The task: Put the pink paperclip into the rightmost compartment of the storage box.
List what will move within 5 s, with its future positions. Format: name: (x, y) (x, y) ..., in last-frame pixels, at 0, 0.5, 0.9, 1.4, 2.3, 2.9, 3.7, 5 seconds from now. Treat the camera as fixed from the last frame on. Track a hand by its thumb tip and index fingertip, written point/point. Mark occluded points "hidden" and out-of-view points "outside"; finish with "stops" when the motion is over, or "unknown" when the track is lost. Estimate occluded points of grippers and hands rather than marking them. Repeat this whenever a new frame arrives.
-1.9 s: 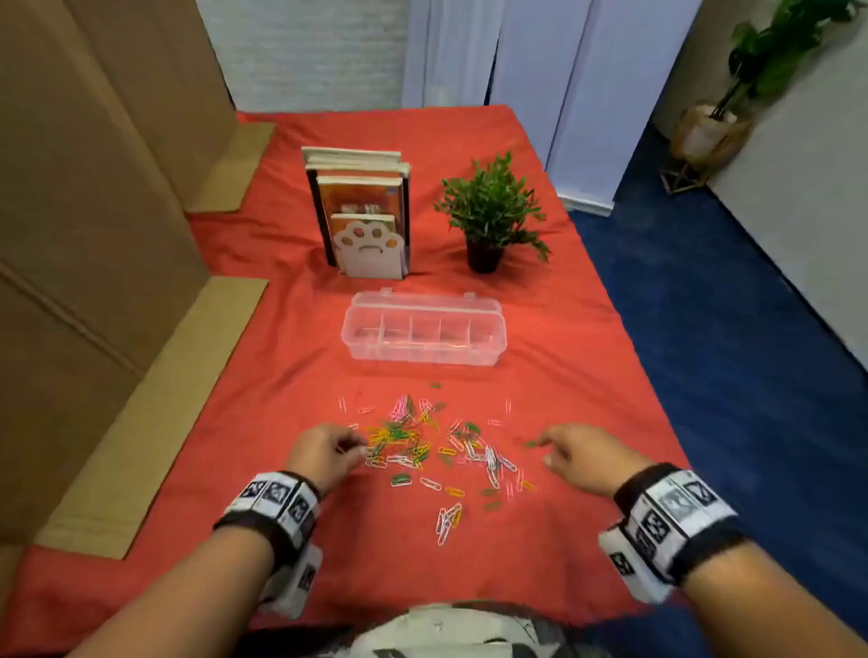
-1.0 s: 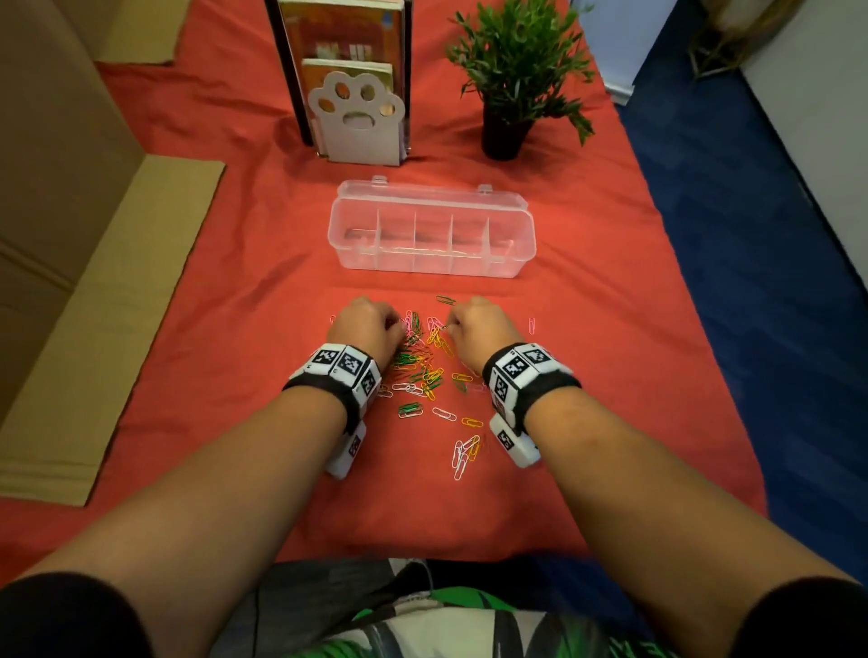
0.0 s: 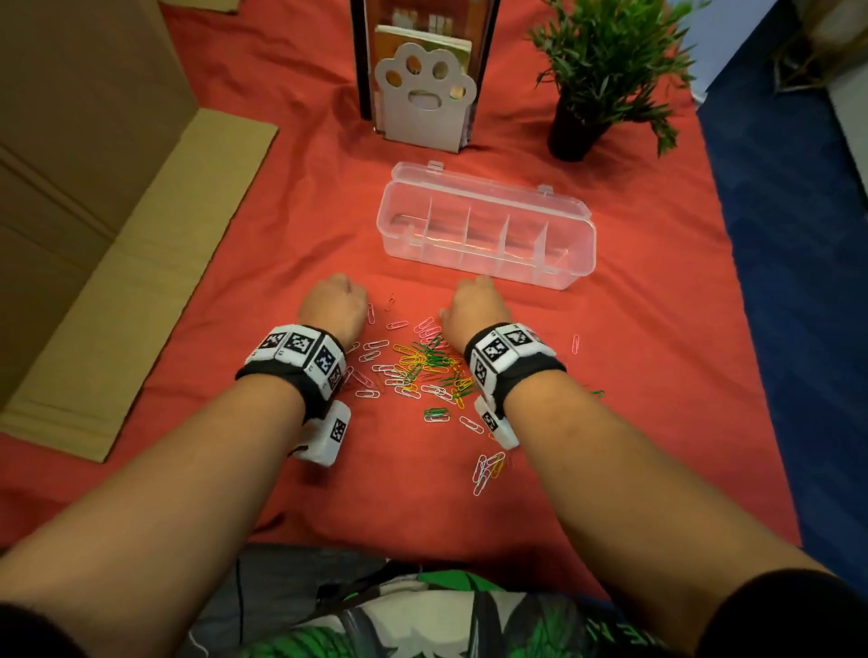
bunch of pink paperclips: hidden hidden (375, 302) hidden hidden hidden (412, 316) hidden
left hand: (356, 289)/(353, 301) (369, 293)/(361, 303) (376, 297)/(389, 291) (401, 324)/(395, 318) (419, 309)/(416, 315) (398, 315)/(403, 307) (419, 295)/(426, 299) (432, 313)/(421, 321)
right hand: (447, 308)/(462, 294) (464, 302)/(451, 298) (440, 331)/(430, 337) (461, 349)/(468, 345) (444, 332)/(431, 337) (454, 331)/(437, 325) (462, 348)/(464, 349) (489, 334)/(488, 316)

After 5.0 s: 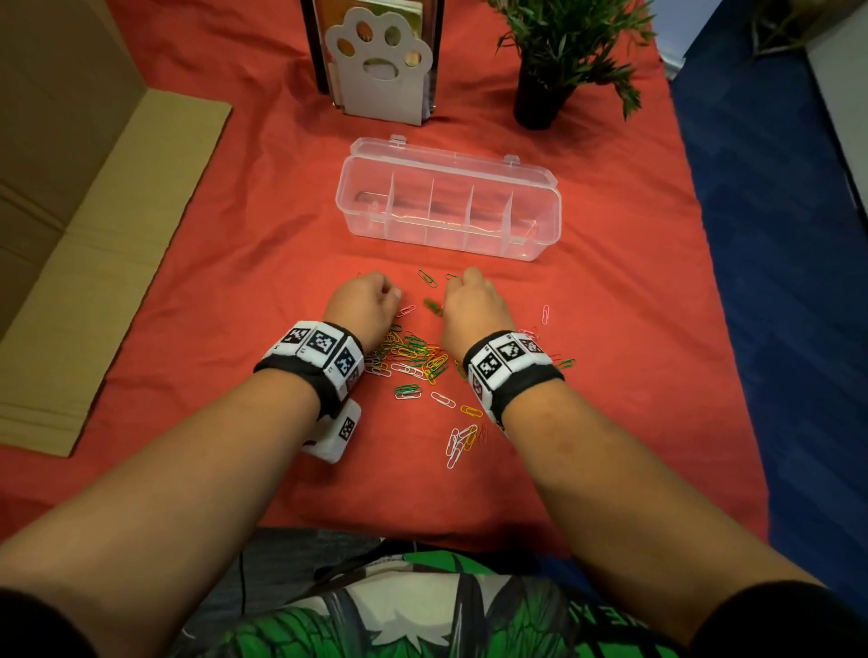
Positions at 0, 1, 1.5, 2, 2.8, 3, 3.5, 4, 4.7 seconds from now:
bunch of pink paperclips: hidden hidden (532, 304) (548, 311) (571, 323) hidden hidden hidden hidden
left hand: (397, 290)/(388, 298) (368, 269)/(375, 279) (391, 310)/(385, 316) (428, 309)/(435, 319) (460, 350)/(471, 347) (493, 330)/(482, 326) (488, 334)/(481, 327) (468, 326)/(458, 322) (424, 306)/(444, 302)
right hand: (457, 308)/(456, 291) (489, 333)/(479, 321) (540, 314)/(530, 297) (563, 305)/(556, 307) (574, 309)/(571, 306) (554, 318)/(554, 315) (550, 336)/(545, 337) (543, 336)/(528, 336) (533, 334)/(528, 317)

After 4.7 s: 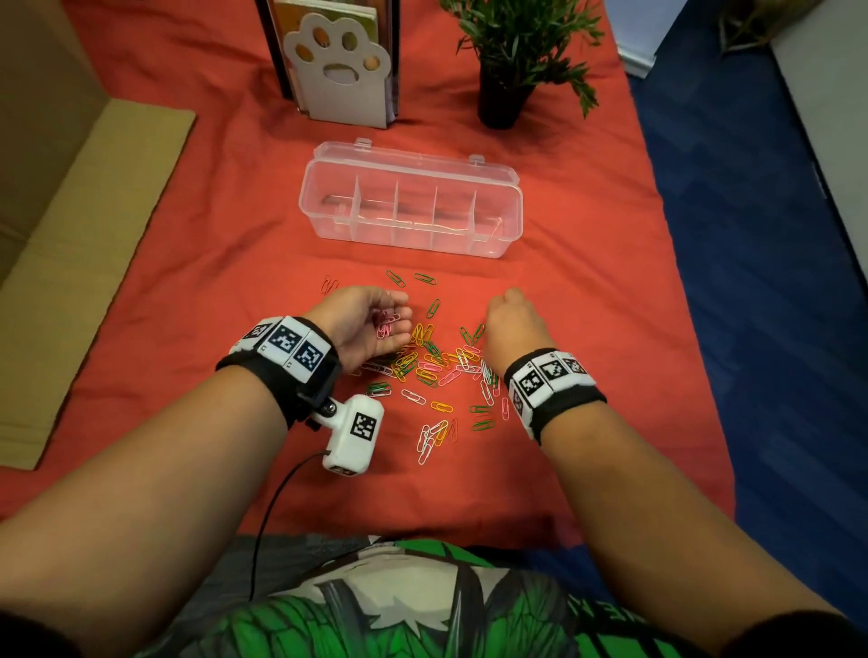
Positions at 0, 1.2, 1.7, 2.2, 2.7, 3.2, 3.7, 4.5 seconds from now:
bunch of pink paperclips: (387, 323) hidden hidden hidden hidden hidden hidden (446, 367)
left hand: (389, 305)/(408, 300) (395, 319)/(403, 312) (433, 369)/(441, 361) (409, 379)/(417, 376) (404, 341)/(414, 332) (426, 365)/(443, 362) (450, 380)/(443, 374) (452, 347)/(458, 355)
right hand: (500, 329)/(496, 313) (492, 213)/(483, 196) (496, 351)/(484, 351) (478, 354)/(478, 337) (511, 331)/(497, 322) (499, 335)/(493, 336) (494, 328)/(490, 329) (520, 367)/(505, 355)

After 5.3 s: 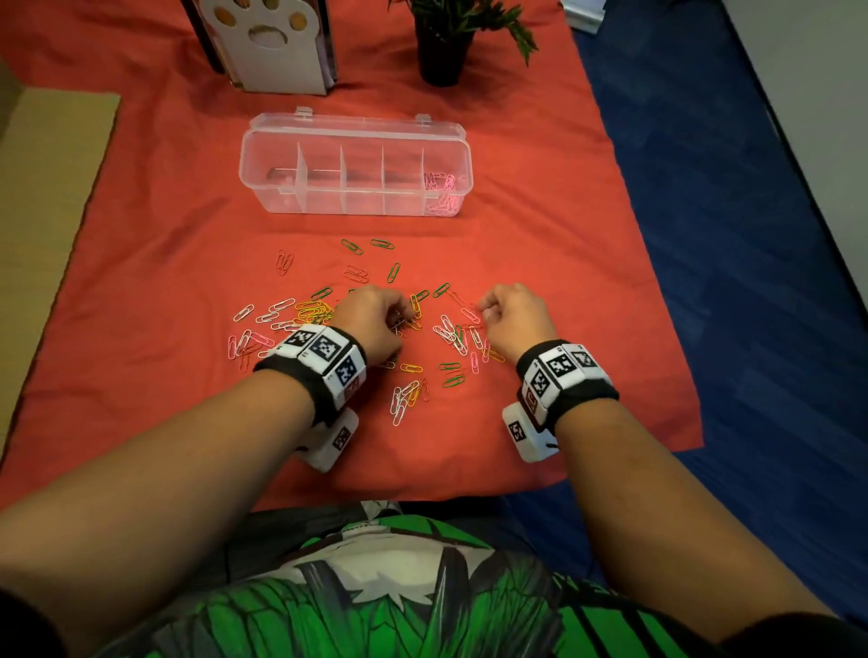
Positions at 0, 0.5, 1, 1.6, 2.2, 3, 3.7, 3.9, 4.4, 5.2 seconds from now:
left hand: (397, 338)/(411, 318) (426, 324)/(416, 319) (398, 298)/(395, 305) (403, 310)/(400, 306) (417, 303)/(427, 304) (418, 333)/(434, 327) (426, 308)/(438, 300) (412, 315)/(433, 308) (421, 323)/(440, 318) (409, 299)/(411, 301)
right hand: (493, 313)/(481, 311) (494, 312)/(484, 300) (477, 310)/(490, 299) (473, 324)/(483, 296) (494, 317)/(492, 316) (508, 323)/(501, 322) (508, 324)/(504, 325) (495, 333)/(495, 318) (513, 312)/(506, 318) (490, 343)/(478, 343)

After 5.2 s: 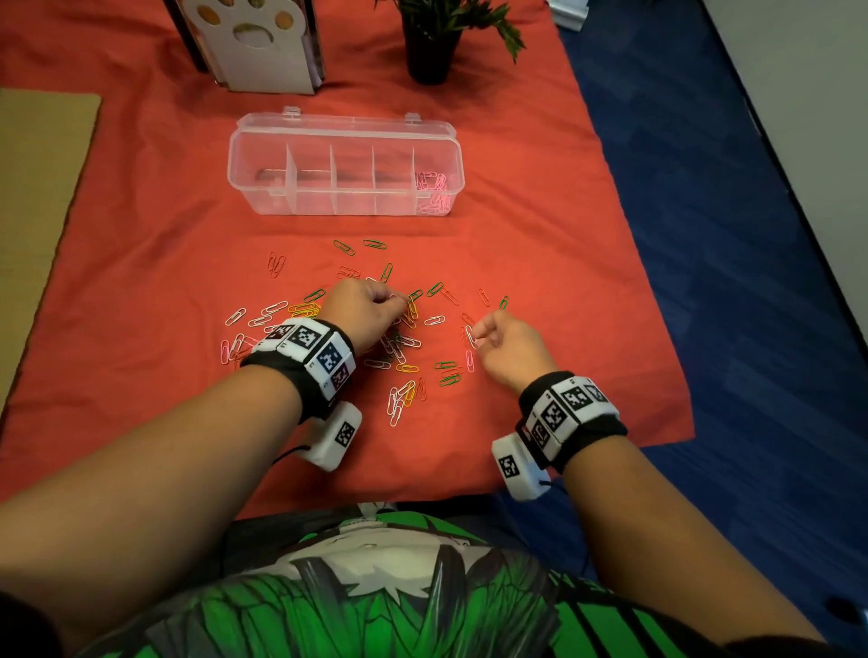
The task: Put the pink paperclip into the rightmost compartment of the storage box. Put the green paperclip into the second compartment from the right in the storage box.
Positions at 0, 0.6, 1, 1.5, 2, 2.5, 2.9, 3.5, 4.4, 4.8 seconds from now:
left hand: (403, 299)/(405, 301) (388, 302)/(409, 296) (383, 285)/(398, 278) (402, 286)/(417, 272) (426, 142)/(427, 131) (305, 247)/(310, 230) (271, 325)/(278, 315) (296, 297)/(301, 290) (263, 267)/(265, 266) (287, 287)/(293, 294)
right hand: (485, 341)/(473, 341) (477, 346)/(470, 338) (467, 327)/(453, 334) (468, 341)/(464, 333) (463, 296)/(469, 309) (437, 133)/(440, 144) (413, 187)/(393, 187) (398, 273)/(386, 275) (343, 244)/(335, 228) (357, 263)/(349, 242)

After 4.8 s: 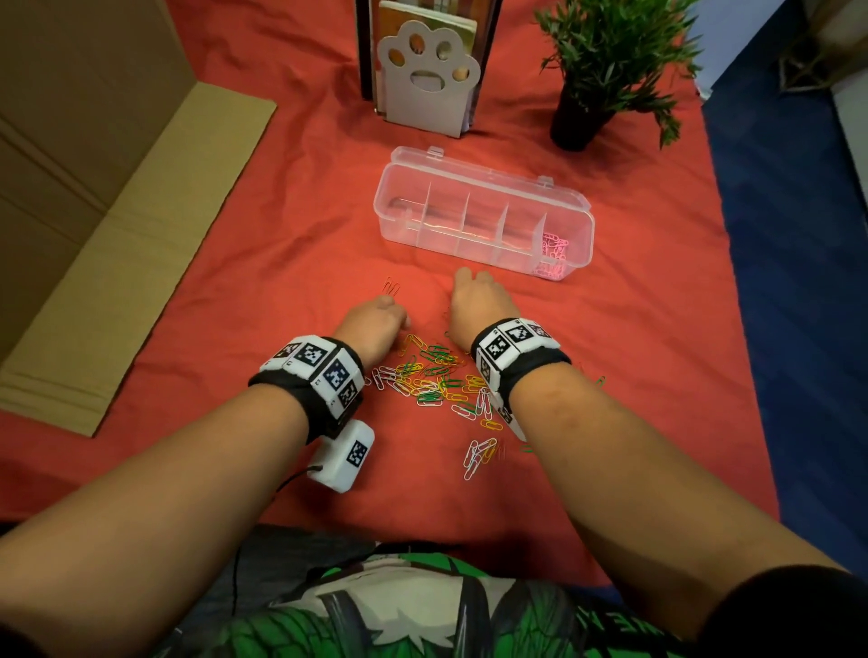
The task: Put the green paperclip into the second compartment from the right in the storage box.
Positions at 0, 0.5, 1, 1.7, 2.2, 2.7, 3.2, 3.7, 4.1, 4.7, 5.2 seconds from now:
bunch of green paperclips: hidden (500, 307) (521, 324) (550, 350) (543, 340) (536, 331) (535, 328) (534, 325) hidden hidden hidden
bunch of green paperclips: hidden hidden hidden hidden hidden (410, 334) (417, 327) (424, 320) hidden hidden hidden
left hand: (401, 317)/(408, 327) (432, 354)/(439, 341) (427, 330)/(423, 338) (419, 345)/(411, 351) (413, 330)/(406, 345) (408, 328)/(430, 319) (436, 357)/(448, 344) (421, 329)/(428, 323) (422, 299)/(414, 324) (430, 347)/(416, 346) (424, 351)/(415, 349)
right hand: (467, 308)/(463, 285) (501, 308)/(500, 298) (513, 327)/(495, 318) (542, 332)/(540, 320) (545, 360)/(541, 344) (536, 340)/(523, 330) (521, 364)/(509, 343) (527, 336)/(516, 315) (514, 374)/(499, 375) (510, 358)/(502, 355) (461, 330)/(455, 329)

